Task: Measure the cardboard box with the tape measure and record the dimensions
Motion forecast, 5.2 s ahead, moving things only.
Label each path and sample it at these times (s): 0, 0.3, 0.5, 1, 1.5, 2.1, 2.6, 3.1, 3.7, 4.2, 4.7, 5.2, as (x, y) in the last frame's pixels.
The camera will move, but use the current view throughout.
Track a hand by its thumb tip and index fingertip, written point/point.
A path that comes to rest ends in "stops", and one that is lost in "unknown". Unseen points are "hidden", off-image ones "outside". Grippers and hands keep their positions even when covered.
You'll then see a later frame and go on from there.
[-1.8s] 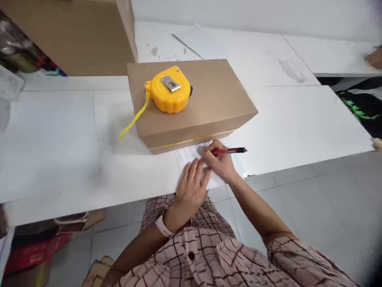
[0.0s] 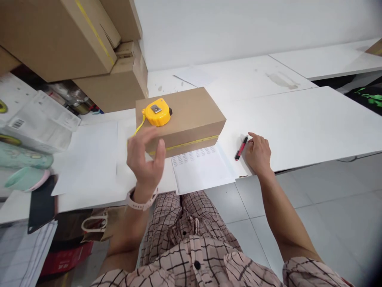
yellow tape measure: (158, 112) (157, 108) (189, 140) (120, 123) (103, 119) (121, 115) (121, 115) (176, 203) (198, 179) (140, 173) (111, 129) (185, 170)
small cardboard box with yellow tape: (180, 122) (180, 122) (180, 122) (180, 122) (180, 122) (180, 122) (180, 122) (180, 122) (180, 122) (180, 122) (177, 110) (174, 106)
left hand: (163, 145)/(160, 134) (170, 121)/(145, 88) (195, 143)/(180, 111) (113, 118)/(114, 108) (96, 108)/(108, 115) (114, 103)/(125, 114) (115, 102)/(125, 111) (178, 216)/(186, 179) (195, 173)/(206, 162) (147, 172)/(134, 156) (109, 123)/(112, 113) (190, 170)/(192, 159)
right hand: (252, 145)/(247, 135) (258, 141)/(256, 133) (244, 139)/(233, 133) (240, 87)/(242, 91) (207, 97)/(210, 103) (207, 97)/(204, 103) (206, 97)/(211, 105) (190, 75)/(192, 85) (176, 90)/(186, 94) (222, 79)/(211, 92) (201, 71)/(202, 80) (190, 70)/(180, 60)

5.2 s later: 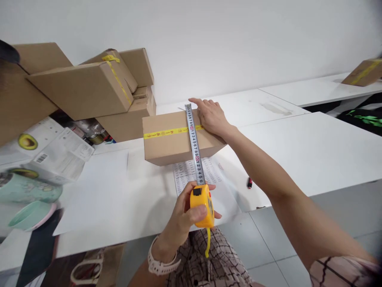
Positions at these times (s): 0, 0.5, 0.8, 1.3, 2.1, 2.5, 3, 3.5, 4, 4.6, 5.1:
yellow tape measure: (202, 205) (212, 212) (210, 212) (194, 222) (203, 245) (188, 192) (175, 144) stops
small cardboard box with yellow tape: (184, 137) (184, 137) (184, 137) (184, 157) (184, 148) stops
red and black pen: (250, 181) (250, 181) (250, 181) (250, 181) (250, 181) (251, 177) (251, 178) (227, 184) (220, 182) (221, 180) (223, 180)
left hand: (209, 206)/(207, 192) (221, 216)/(215, 197) (223, 222)/(211, 198) (204, 233)/(193, 205) (212, 267)/(189, 217) unknown
right hand: (199, 109)/(190, 102) (193, 110)/(186, 109) (194, 108)/(190, 104) (199, 157)/(202, 138) (212, 214)/(213, 227) (246, 165)/(254, 166) (252, 169)/(247, 167) (214, 175)/(214, 182) (205, 178)/(210, 181) (206, 179)/(214, 187) (207, 180)/(214, 186)

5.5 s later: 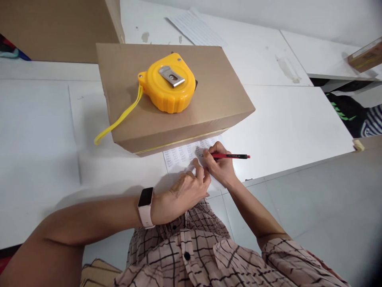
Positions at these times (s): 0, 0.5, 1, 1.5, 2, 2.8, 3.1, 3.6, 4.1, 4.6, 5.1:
yellow tape measure: (169, 83) (169, 83) (169, 83) (169, 83) (169, 83) (169, 83) (170, 85) (228, 113) outside (36, 68) (45, 67)
red and black pen: (227, 156) (229, 155) (229, 155) (229, 154) (231, 154) (245, 155) stops
left hand: (207, 186)/(203, 170) (207, 189)/(203, 170) (207, 190)/(204, 169) (206, 191)/(205, 169) (206, 191)/(206, 169) (211, 182)/(209, 174) (181, 108)/(159, 46) (263, 114)/(216, 74) unknown
right hand: (204, 150)/(211, 158) (205, 150)/(211, 157) (205, 150)/(212, 157) (206, 150)/(212, 157) (207, 150)/(213, 157) (249, 144)/(240, 131) (247, 142)/(242, 132) (337, 88)/(251, 94) (263, 55)/(274, 50) (229, 66)/(217, 80) (225, 69)/(226, 82)

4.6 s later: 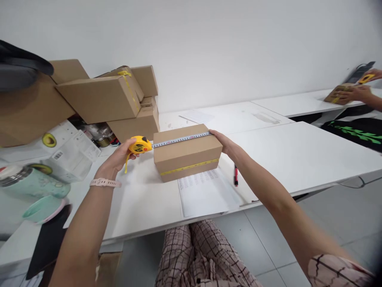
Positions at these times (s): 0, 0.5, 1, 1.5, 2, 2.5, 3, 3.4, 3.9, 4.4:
yellow tape measure: (140, 145) (142, 145) (221, 216) (213, 190) (183, 193) (152, 160) (203, 190) (206, 214) (217, 229) (207, 229)
left hand: (139, 140)/(144, 142) (141, 137)/(146, 141) (231, 226)/(219, 189) (216, 184)/(216, 178) (197, 197)/(178, 177) (159, 159)/(152, 150) (215, 196)/(205, 176) (211, 219)/(208, 193) (229, 243)/(218, 209) unknown
right hand: (209, 130)/(205, 136) (207, 131)/(210, 136) (188, 121)/(189, 125) (186, 126)/(193, 130) (216, 108)/(208, 118) (211, 114)/(215, 126) (195, 119)/(196, 126) (198, 121)/(191, 114) (196, 124)/(186, 123) (193, 124)/(194, 120)

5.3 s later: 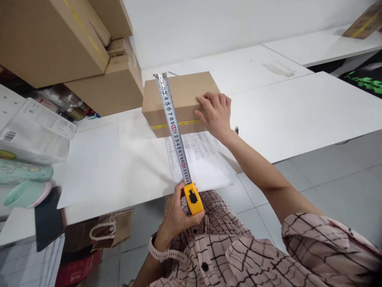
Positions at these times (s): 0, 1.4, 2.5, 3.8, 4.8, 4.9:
yellow tape measure: (193, 199) (187, 200) (172, 88) (168, 87) stops
red and black pen: (236, 131) (236, 131) (238, 141) (238, 144) (236, 145) (235, 145)
left hand: (200, 210)/(189, 182) (190, 212)/(173, 185) (176, 100)/(175, 79) (208, 152)/(211, 137) stops
right hand: (196, 110)/(197, 98) (205, 184)/(202, 188) (232, 135)/(236, 129) (215, 147)/(224, 151) stops

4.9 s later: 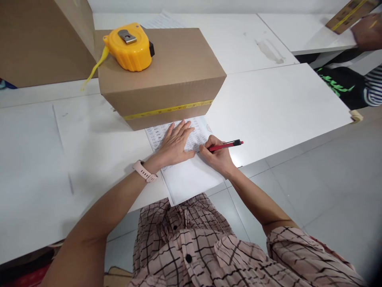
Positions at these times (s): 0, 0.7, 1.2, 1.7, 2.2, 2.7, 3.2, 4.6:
yellow tape measure: (130, 48) (130, 48) (130, 48) (130, 48) (130, 48) (130, 48) (125, 46) (16, 63)
red and black pen: (224, 146) (226, 145) (225, 145) (226, 144) (226, 144) (236, 137) (223, 135) (223, 135)
left hand: (192, 151)/(195, 130) (192, 152)/(193, 131) (192, 152)/(195, 131) (192, 152)/(194, 131) (192, 152)/(193, 131) (192, 152)/(193, 132) (142, 50)/outside outside/(9, 56)
right hand: (199, 147)/(210, 152) (201, 146)/(210, 151) (202, 147)/(212, 151) (202, 146)/(212, 151) (202, 146)/(211, 151) (235, 134)/(228, 126) (235, 129)/(227, 124) (198, 51)/(206, 50)

